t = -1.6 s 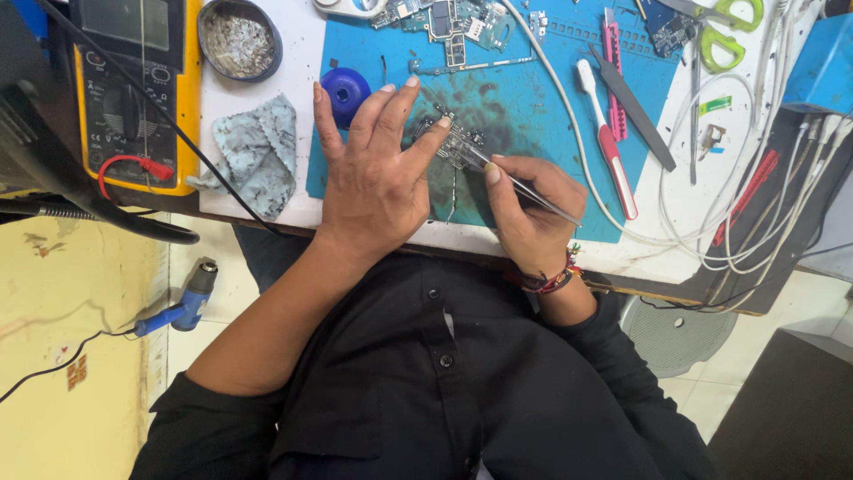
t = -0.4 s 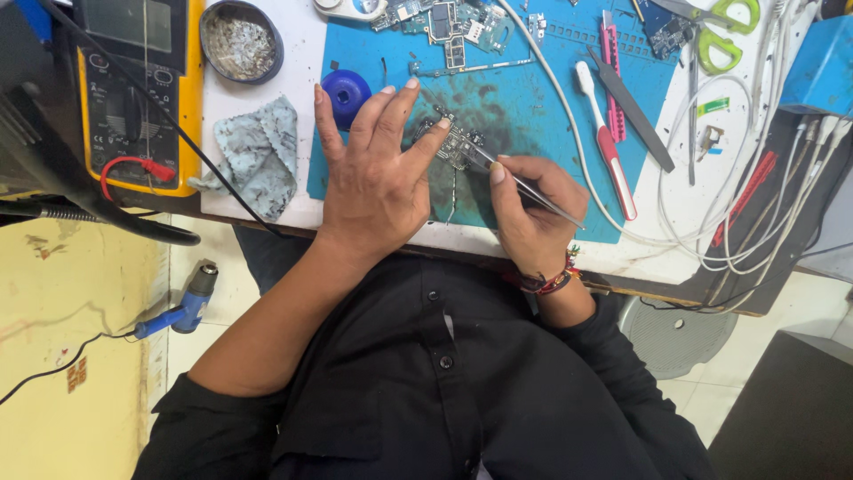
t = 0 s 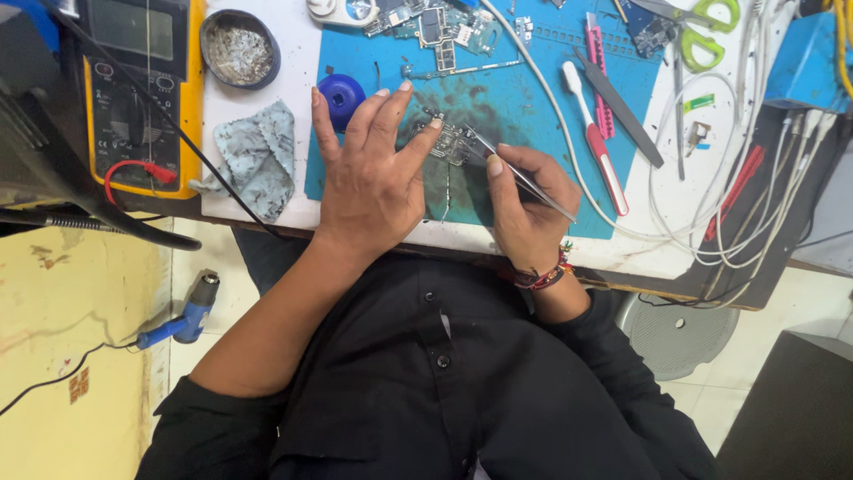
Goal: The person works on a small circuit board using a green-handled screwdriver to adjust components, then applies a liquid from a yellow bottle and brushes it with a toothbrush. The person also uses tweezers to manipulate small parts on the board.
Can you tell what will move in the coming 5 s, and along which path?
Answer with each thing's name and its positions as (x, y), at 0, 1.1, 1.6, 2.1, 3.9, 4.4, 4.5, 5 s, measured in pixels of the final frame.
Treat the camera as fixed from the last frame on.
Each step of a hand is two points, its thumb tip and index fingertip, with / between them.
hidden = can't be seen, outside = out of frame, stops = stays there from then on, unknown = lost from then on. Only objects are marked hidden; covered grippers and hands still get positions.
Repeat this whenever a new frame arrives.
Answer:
metal tweezers: (525, 181) (563, 139) stops
red and white toothbrush: (596, 139) (585, 123) (645, 154) (599, 201) (482, 173) (473, 167) (477, 175) (481, 176)
left hand: (417, 161)/(435, 125) (433, 172)/(431, 129) unknown
right hand: (498, 160)/(505, 151) (585, 141)/(598, 133) (638, 175)/(639, 148) (605, 211)/(584, 182) (490, 199)/(465, 159) (496, 206)/(467, 156) stops

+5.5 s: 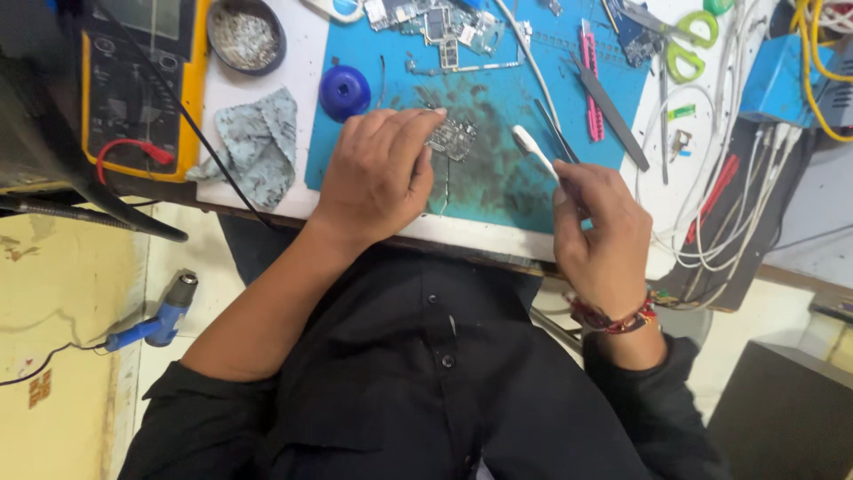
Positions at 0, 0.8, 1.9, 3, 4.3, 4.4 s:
metal tweezers: (556, 133) (556, 133) (556, 133) (598, 168) (515, 174) (515, 171)
red and white toothbrush: (558, 180) (470, 146) (476, 145) (586, 143) stops
left hand: (424, 153)/(438, 114) (435, 158)/(437, 98) (435, 159)/(442, 103) outside (390, 149)/(382, 97) (397, 138)/(375, 82)
right hand: (563, 195)/(561, 169) (495, 174)/(470, 150) (496, 172)/(473, 149) (574, 175)/(582, 165) (480, 160)/(487, 144) (480, 158)/(488, 142)

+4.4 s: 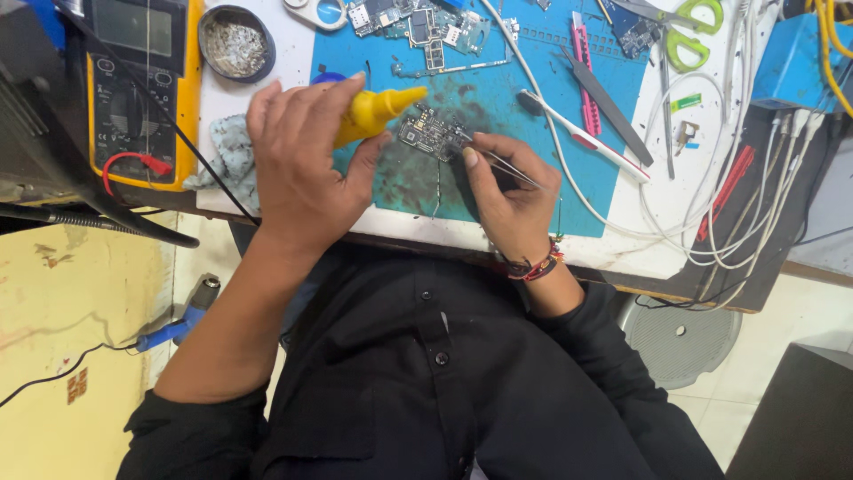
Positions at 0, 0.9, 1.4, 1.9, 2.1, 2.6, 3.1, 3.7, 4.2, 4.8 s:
yellow squeeze bottle: (365, 115) (358, 122) (345, 115) (349, 114) stops
left hand: (383, 136)/(358, 83) (376, 138)/(350, 96) (359, 131)/(335, 90) (364, 129)/(340, 88) (365, 130)/(340, 87) (368, 129)/(341, 86) stops

